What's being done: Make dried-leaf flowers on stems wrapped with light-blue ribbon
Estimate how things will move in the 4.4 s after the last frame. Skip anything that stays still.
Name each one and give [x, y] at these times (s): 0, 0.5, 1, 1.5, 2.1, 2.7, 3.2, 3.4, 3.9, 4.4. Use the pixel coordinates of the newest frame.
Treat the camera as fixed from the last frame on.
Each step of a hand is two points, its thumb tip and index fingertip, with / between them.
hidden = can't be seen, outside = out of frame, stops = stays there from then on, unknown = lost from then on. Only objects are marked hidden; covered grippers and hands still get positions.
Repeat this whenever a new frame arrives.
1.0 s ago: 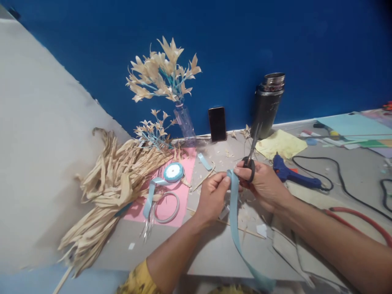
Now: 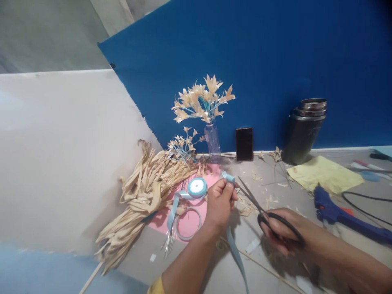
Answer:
black-handled scissors: [262, 212] [284, 195] [291, 184] [305, 178] [289, 188] [286, 189] [320, 176] [328, 172] [328, 174] [330, 167]
light-blue ribbon strip: [232, 241] [227, 252] [240, 249] [268, 228] [267, 259] [264, 263] [271, 229] [270, 220] [268, 200] [257, 184]
left hand: [236, 181]/[236, 191] [259, 206]/[262, 216] [266, 204]/[260, 217] [233, 175]/[236, 181] [279, 200]/[284, 205] [284, 208]/[287, 217] [266, 198]/[286, 221] [278, 220]/[281, 223] [263, 210]/[262, 212] [244, 191]/[245, 195]
right hand: [262, 220]/[277, 245] [297, 194]/[318, 220] [270, 204]/[272, 193] [284, 190]/[291, 185] [278, 202]/[280, 197] [280, 201]/[281, 196] [294, 184]/[301, 181] [301, 181]/[307, 178] [299, 181]/[306, 180] [299, 175]/[305, 173]

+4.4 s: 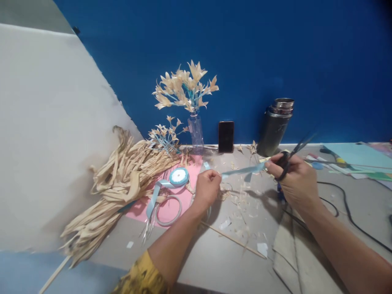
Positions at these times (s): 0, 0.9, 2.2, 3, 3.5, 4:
black-handled scissors: [288, 156] [249, 172] [239, 191] [244, 185] [242, 187] [241, 179]
light-blue ribbon strip: [233, 172] [243, 198] [209, 184] [223, 173] [227, 176] [229, 174]
left hand: [221, 178]/[222, 183] [234, 180]/[237, 183] [216, 168]/[214, 172] [229, 175]/[221, 180] [234, 180]/[223, 184] [232, 177]/[224, 182]
right hand: [266, 163]/[271, 162] [238, 184]/[241, 183] [244, 199]/[240, 213] [251, 181]/[251, 204] [248, 185]/[250, 207] [252, 180]/[247, 201]

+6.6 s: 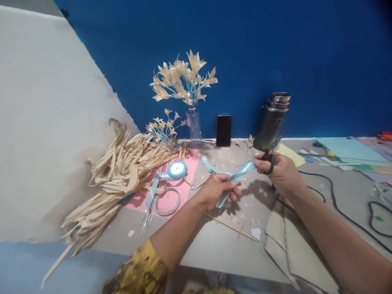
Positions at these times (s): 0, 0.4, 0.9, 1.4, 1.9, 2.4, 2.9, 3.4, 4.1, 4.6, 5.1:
black-handled scissors: [270, 153] [261, 158] [254, 169] [275, 152] [258, 159] [271, 154] [271, 153] [265, 151] [256, 158] [255, 160] [244, 168]
light-blue ribbon strip: [234, 179] [238, 173] [235, 190] [237, 165] [240, 171] [242, 176] [245, 177] [227, 159] [237, 173] [239, 181] [226, 179]
short pointed light-blue ribbon piece: hidden hidden hidden hidden hidden hidden hidden [244, 160] [242, 152] stops
left hand: [239, 183]/[239, 185] [236, 184]/[238, 183] [234, 170]/[244, 187] [234, 172]/[231, 180] [237, 174]/[237, 186] [227, 168]/[243, 187] [247, 186]/[244, 195] [222, 169]/[225, 176] [234, 172]/[238, 182] [240, 183]/[244, 178] [227, 169]/[229, 177]
right hand: [254, 159]/[257, 157] [248, 170]/[251, 164] [248, 184]/[249, 179] [255, 159]/[259, 157] [243, 166]/[248, 164] [254, 160]/[259, 159] [255, 159]/[259, 157] [250, 157]/[252, 153] [240, 169]/[247, 169] [242, 170]/[248, 173] [238, 177]/[238, 180]

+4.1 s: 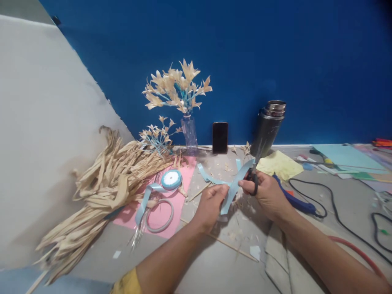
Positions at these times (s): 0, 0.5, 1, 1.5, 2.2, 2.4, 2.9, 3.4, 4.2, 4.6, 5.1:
black-handled scissors: [254, 170] [253, 172] [241, 181] [243, 179] [246, 184] [251, 185] [236, 192] [233, 195] [231, 197] stops
light-blue ribbon strip: [234, 186] [236, 195] [222, 194] [216, 188] [236, 206] [243, 208] [211, 197] [210, 203] [209, 214] [205, 213] [204, 217]
left hand: [230, 185]/[235, 196] [237, 197]/[241, 191] [223, 183]/[225, 191] [217, 177]/[213, 179] [224, 183]/[231, 182] [241, 199]/[239, 209] [215, 175]/[211, 179] [217, 180]/[214, 168] [221, 183]/[213, 187] [224, 185]/[212, 189] [222, 185]/[211, 189]
right hand: [237, 182]/[244, 182] [239, 183]/[246, 185] [235, 191]/[235, 194] [234, 198]/[229, 187] [238, 205]/[238, 198] [240, 202]/[240, 196] [232, 203]/[232, 205] [229, 210]/[239, 218] [244, 208]/[230, 222] [237, 197]/[236, 219] [239, 193]/[236, 219]

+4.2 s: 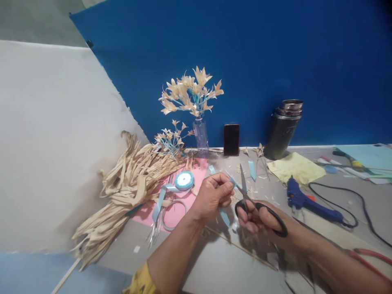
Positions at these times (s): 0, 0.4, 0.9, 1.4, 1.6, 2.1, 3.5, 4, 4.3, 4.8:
black-handled scissors: [246, 198] [243, 198] [247, 201] [255, 199] [254, 200] [239, 201] [257, 189] [259, 194] [246, 200] [241, 201]
light-blue ribbon strip: [224, 214] [219, 213] [219, 217] [216, 209] [217, 210] [202, 213] [231, 226] [236, 225] [179, 216] hidden
small light-blue ribbon scrap: hidden hidden hidden hidden hidden hidden hidden [245, 209] [163, 222] [142, 229]
left hand: [236, 183]/[227, 187] [238, 185]/[226, 189] [236, 186]/[225, 190] [234, 175]/[221, 182] [236, 177]/[222, 182] [227, 185]/[217, 189] [248, 218]/[244, 206] [245, 212]/[240, 214] [179, 216]/[177, 222] [152, 206]/[151, 213]
right hand: [260, 209]/[246, 223] [253, 199]/[252, 221] [254, 194]/[252, 220] [265, 203]/[249, 227] [254, 209]/[261, 227] [252, 205]/[254, 226] [245, 204]/[247, 197] [245, 208]/[247, 200] [241, 214]/[245, 210] [241, 212]/[251, 216]

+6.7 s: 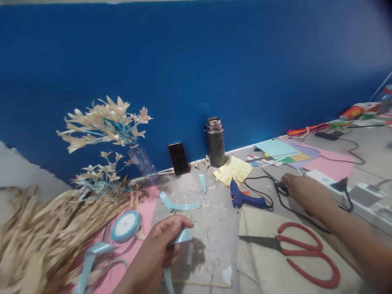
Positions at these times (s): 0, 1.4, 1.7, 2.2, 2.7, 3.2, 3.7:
light-blue ribbon strip: [181, 237] [189, 265] [187, 269] [195, 239] [196, 241] [198, 241] [199, 244]
left hand: [183, 214]/[187, 226] [193, 216]/[189, 225] [193, 222]/[191, 231] [191, 218]/[194, 226] [190, 222]/[196, 229] [191, 230]/[198, 233] [194, 232]/[197, 237]

